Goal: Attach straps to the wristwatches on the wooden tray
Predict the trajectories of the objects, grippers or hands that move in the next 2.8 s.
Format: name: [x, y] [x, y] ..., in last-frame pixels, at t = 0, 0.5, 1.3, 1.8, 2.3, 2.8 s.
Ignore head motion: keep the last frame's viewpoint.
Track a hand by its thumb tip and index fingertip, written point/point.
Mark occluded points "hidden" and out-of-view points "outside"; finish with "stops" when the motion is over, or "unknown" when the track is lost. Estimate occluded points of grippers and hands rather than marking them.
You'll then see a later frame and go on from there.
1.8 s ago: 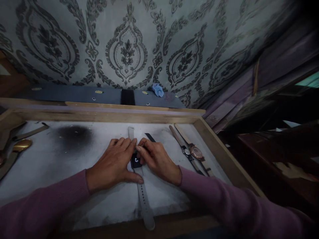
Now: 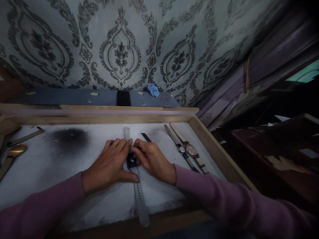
left hand: [143, 180]/[136, 150] [141, 180]/[137, 143] stops

